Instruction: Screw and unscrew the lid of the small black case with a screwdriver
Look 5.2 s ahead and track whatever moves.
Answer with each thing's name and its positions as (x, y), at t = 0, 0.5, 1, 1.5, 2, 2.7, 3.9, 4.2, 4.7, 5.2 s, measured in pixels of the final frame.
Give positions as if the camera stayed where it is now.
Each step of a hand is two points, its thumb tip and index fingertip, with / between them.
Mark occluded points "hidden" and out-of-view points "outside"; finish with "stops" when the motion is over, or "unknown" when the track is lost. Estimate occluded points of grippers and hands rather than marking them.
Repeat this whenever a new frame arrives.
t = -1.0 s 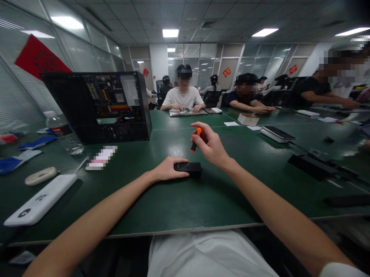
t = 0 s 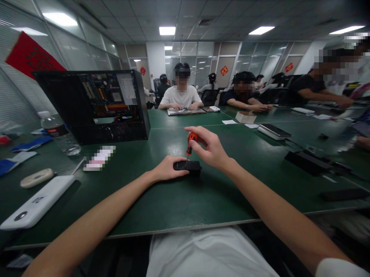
orange and black screwdriver: (190, 145) (189, 142) (192, 144) (211, 144) (209, 143) (206, 147) (197, 156) (195, 157) (198, 154) (202, 149)
right hand: (191, 142)/(183, 132) (182, 148)/(184, 127) (188, 145)/(191, 131) (210, 131)/(213, 133) (210, 131)/(212, 133) (205, 137)/(206, 138) (192, 145)/(193, 151) (188, 146)/(191, 150) (194, 142)/(195, 146) (201, 137)/(202, 141)

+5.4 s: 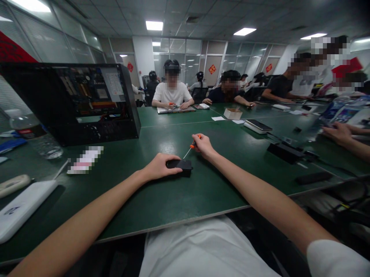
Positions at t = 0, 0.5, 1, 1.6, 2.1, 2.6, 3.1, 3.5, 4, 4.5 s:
orange and black screwdriver: (193, 145) (191, 148) (186, 151) (182, 154) (184, 149) (182, 144) (175, 154) (185, 150) stops
small black case with green circuit board: (180, 167) (181, 167) (181, 165) (180, 164) (177, 166) (177, 166) (177, 166) (173, 167) (190, 145) (254, 133)
flat black case lid: (180, 163) (181, 163) (181, 161) (179, 159) (169, 143) (166, 155) (166, 156) (166, 155) (169, 155) (177, 158)
left hand: (181, 171)/(182, 163) (182, 171)/(182, 163) (182, 170)/(181, 160) (182, 168)/(182, 156) (166, 144)/(169, 153) (163, 152)/(164, 152) (162, 153)/(163, 153) (164, 151)/(165, 152) (168, 149)/(166, 150) (175, 153)/(175, 151)
right hand: (191, 134)/(193, 137) (190, 135)/(192, 138) (185, 140)/(189, 142) (182, 145)/(185, 146) (185, 140)/(188, 143) (184, 144)/(187, 143) (180, 150)/(179, 152) (172, 163)/(170, 153) (190, 150)/(186, 138) (250, 133)/(256, 130)

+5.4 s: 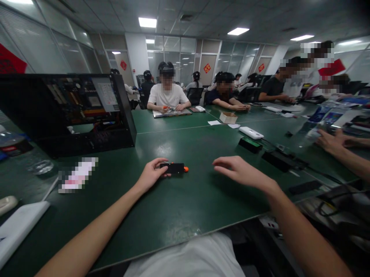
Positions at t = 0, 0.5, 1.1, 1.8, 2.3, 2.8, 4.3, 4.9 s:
flat black case lid: (175, 168) (184, 170) (248, 136) (247, 140) (246, 140) (245, 141) (250, 144) (250, 144)
small black case: (278, 160) (278, 160) hidden hidden hidden hidden (274, 161) (178, 177)
left hand: (170, 168)/(168, 162) (179, 168)/(174, 169) (183, 176)/(184, 177) (186, 180)/(187, 184) (186, 181)/(186, 186) (186, 183)/(186, 188) (173, 175)/(177, 172) (182, 187)/(181, 167)
right hand: (215, 168)/(212, 168) (183, 168)/(172, 169) (252, 136)/(250, 132) (248, 142)/(247, 139) (247, 140)/(247, 139) (246, 140)/(245, 139) (275, 163)/(286, 163) (187, 183)/(188, 177)

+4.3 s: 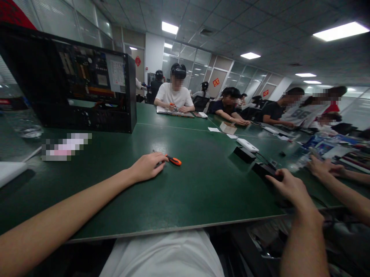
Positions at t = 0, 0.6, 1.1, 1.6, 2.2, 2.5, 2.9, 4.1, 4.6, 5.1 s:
orange and black screwdriver: (173, 160) (174, 160) (174, 160) (176, 155) (195, 134) (187, 140) (184, 142) (184, 141) (186, 141) (188, 142)
small black case: (265, 172) (168, 165) (168, 168) (169, 168) (169, 167) (169, 167) (169, 168) stops
left hand: (165, 164)/(169, 163) (171, 176)/(174, 157) (171, 174)/(174, 163) (173, 173)/(175, 165) stops
right hand: (266, 175)/(276, 176) (176, 174)/(179, 168) (179, 161)/(177, 159) (180, 156)/(178, 152) (204, 126)/(200, 128) (193, 132)/(190, 133) (189, 134)/(186, 133) (184, 144)/(184, 143) (185, 139)/(186, 139) (184, 138)/(191, 140)

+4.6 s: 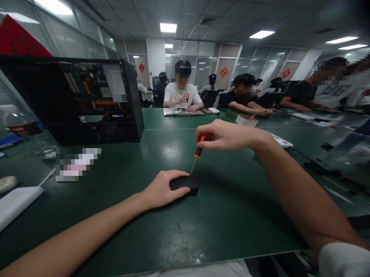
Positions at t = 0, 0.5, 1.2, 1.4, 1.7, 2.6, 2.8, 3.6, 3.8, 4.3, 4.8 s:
orange and black screwdriver: (199, 149) (201, 149) (197, 156) (198, 157) (196, 158) (196, 155) (196, 154) (191, 163) (192, 166) (194, 171) (198, 172)
right hand: (198, 147)/(199, 146) (196, 145)/(204, 145) (200, 159)/(198, 157) (195, 160)/(199, 159) (196, 162)/(187, 157) (195, 160)/(183, 147) (190, 156)/(186, 146) (185, 164)/(182, 158) (194, 171)/(181, 165) (195, 178)/(170, 152) (199, 181)/(191, 176)

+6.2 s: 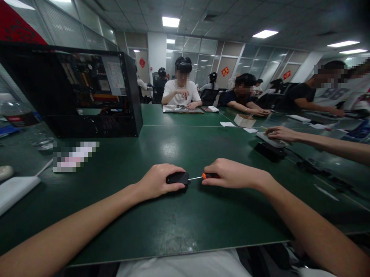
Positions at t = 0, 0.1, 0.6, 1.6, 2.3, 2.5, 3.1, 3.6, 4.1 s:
orange and black screwdriver: (206, 176) (208, 174) (208, 175) (209, 177) (201, 172) (201, 170) (195, 166) (197, 165) (205, 164)
small black case: (178, 180) (178, 179) (176, 178) (177, 174) (179, 171) (179, 170) (180, 173) (182, 174) (184, 177)
left hand: (184, 188)/(185, 174) (183, 187)/(185, 173) (179, 182)/(180, 171) (180, 176)/(179, 167) (179, 175)/(177, 165) (179, 175)/(178, 164) (178, 178)/(177, 168) (180, 178)/(179, 167) (181, 182)/(181, 171)
right hand: (202, 184)/(209, 184) (206, 183)/(214, 182) (204, 184)/(213, 183) (204, 182)/(211, 185) (194, 178)/(203, 180) (197, 175)/(205, 177) (197, 171)/(192, 167) (200, 168)/(194, 164) (206, 168)/(201, 165)

